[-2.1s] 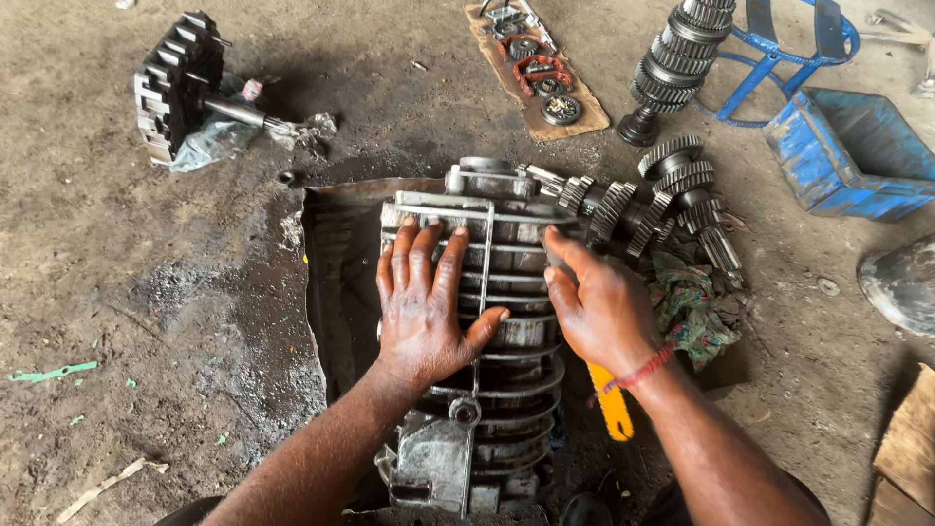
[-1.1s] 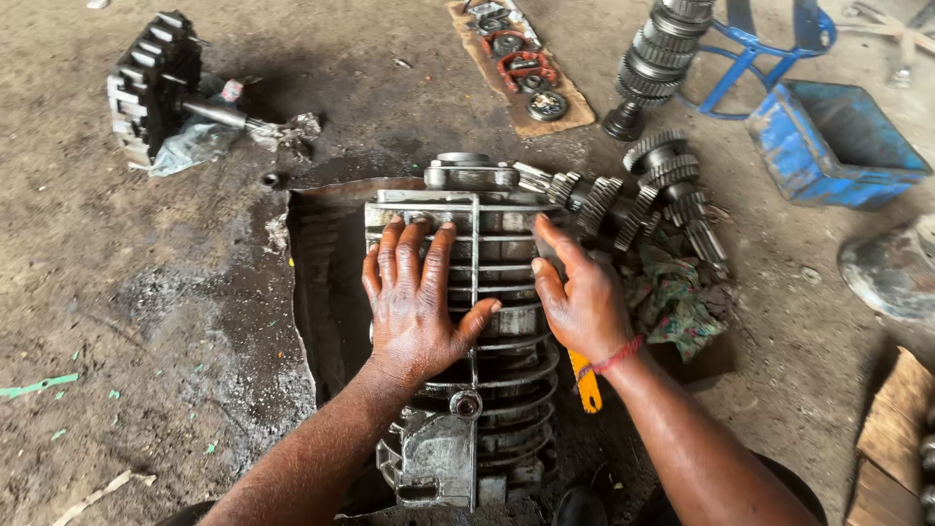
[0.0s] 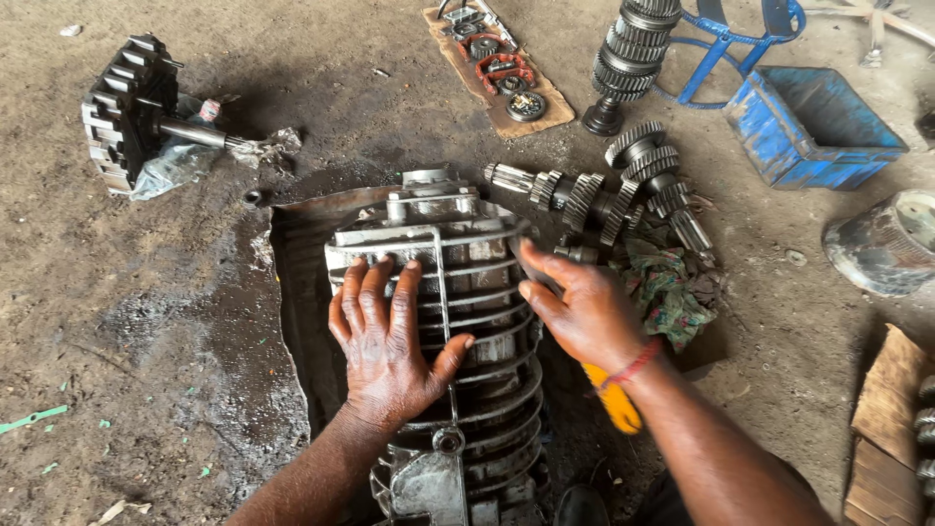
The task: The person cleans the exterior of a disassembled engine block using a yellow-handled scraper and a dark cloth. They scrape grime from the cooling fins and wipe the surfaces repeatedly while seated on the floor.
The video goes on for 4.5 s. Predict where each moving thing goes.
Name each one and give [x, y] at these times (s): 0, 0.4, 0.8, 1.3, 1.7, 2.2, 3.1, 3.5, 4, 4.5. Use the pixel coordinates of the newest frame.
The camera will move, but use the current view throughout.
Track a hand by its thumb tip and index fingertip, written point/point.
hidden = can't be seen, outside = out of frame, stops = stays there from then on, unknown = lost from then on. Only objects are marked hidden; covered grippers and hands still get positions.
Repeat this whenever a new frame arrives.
yellow-handled scraper blade: [579, 336] [575, 323] [572, 335] [603, 348] [602, 348] [574, 338] [631, 334] [617, 344] [595, 315] [581, 293]
left hand: [469, 335]/[409, 264] [467, 334]/[406, 263] [469, 340]/[409, 269] [467, 341]/[407, 269] [471, 340]/[411, 270] [474, 338]/[408, 272] [478, 318]/[414, 250] stops
right hand: [521, 292]/[520, 253] [533, 282]/[532, 243] [526, 289]/[522, 246] [523, 294]/[515, 250] [516, 289]/[508, 243] [528, 292]/[525, 249] [590, 290]/[612, 232] [562, 320]/[574, 265] [559, 285]/[567, 237] [565, 269]/[544, 228]

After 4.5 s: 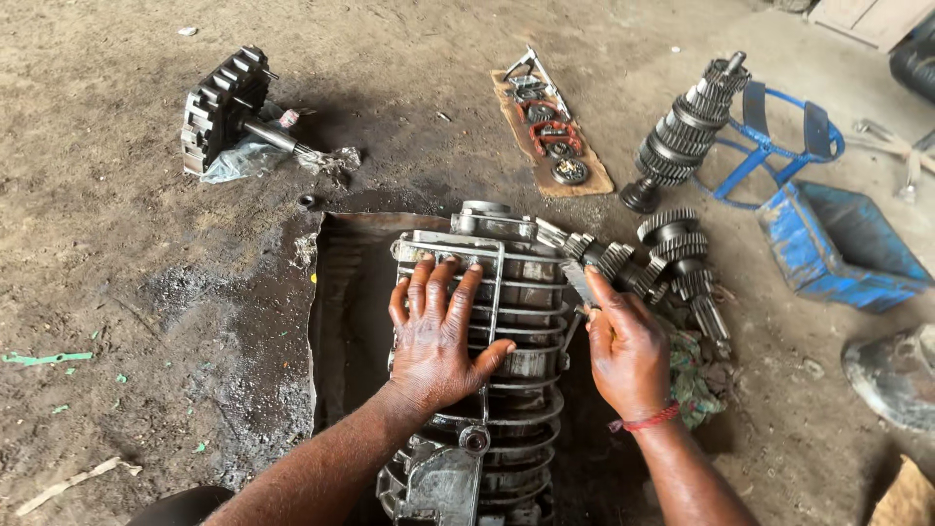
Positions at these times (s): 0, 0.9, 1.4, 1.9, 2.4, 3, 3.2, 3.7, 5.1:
yellow-handled scraper blade: [611, 333] [625, 313] [596, 308] [606, 329] [589, 321] [584, 321] [623, 335] [640, 346] [635, 303]
right hand: [599, 310]/[589, 268] [584, 307]/[554, 282] [574, 292]/[556, 259] [561, 321]/[558, 274] [543, 287]/[539, 250] [546, 304]/[538, 260] [581, 305]/[572, 284] [603, 325]/[592, 291] [582, 289]/[581, 292]

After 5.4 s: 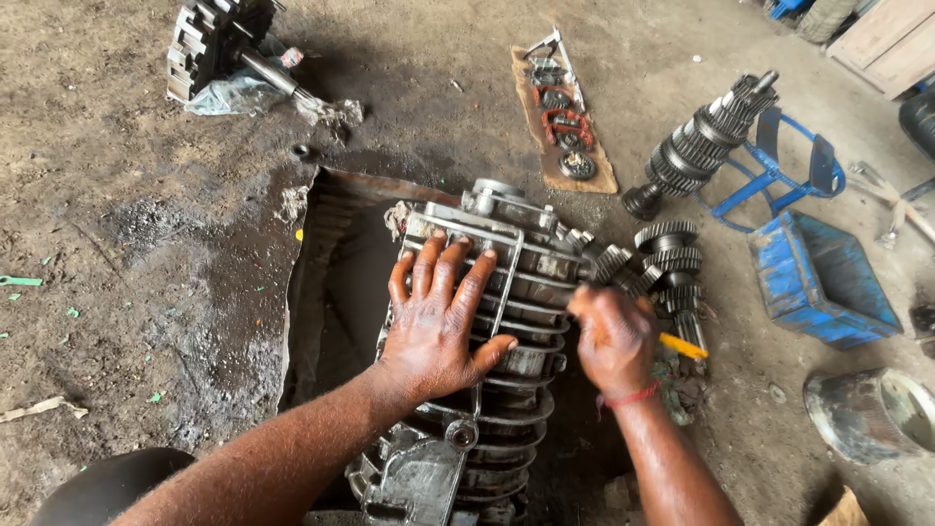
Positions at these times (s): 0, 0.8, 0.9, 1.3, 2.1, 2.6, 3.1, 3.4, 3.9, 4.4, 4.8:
yellow-handled scraper blade: [641, 329] [633, 328] [639, 322] [639, 321] [645, 328] [609, 340] [621, 356] [616, 359] [624, 341] [643, 345] [640, 359]
right hand: [586, 300]/[583, 297] [585, 297]/[587, 293] [584, 294]/[585, 289] [577, 297]/[584, 297] [573, 294]/[578, 291] [579, 330]/[578, 310] [575, 334]/[573, 321] [567, 333]/[564, 320] [599, 330]/[589, 316] [585, 326]/[570, 316] [574, 341]/[564, 323]

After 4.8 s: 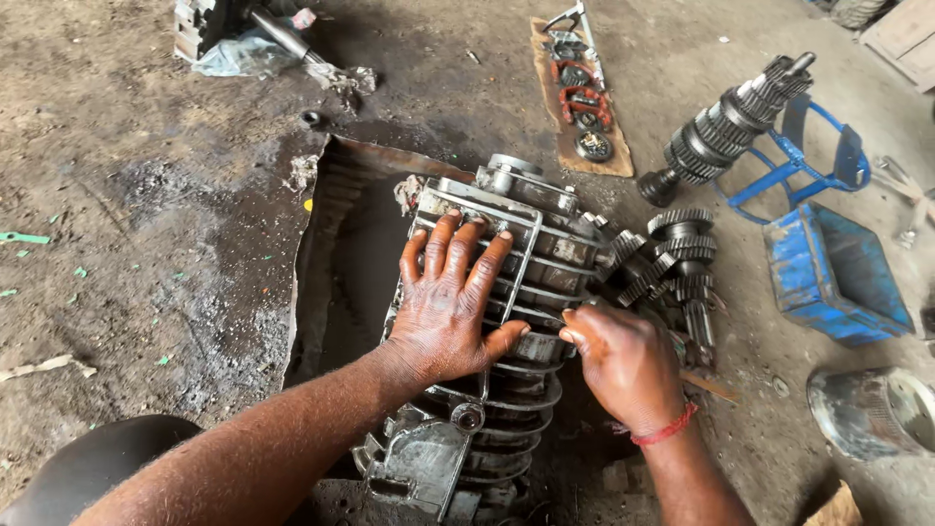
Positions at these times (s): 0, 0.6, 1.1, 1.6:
yellow-handled scraper blade: [652, 361] [638, 362] [631, 350] [633, 345]
right hand: [583, 338]/[574, 319] [569, 328]/[567, 311] [602, 337]/[602, 326] [602, 323]/[604, 320]

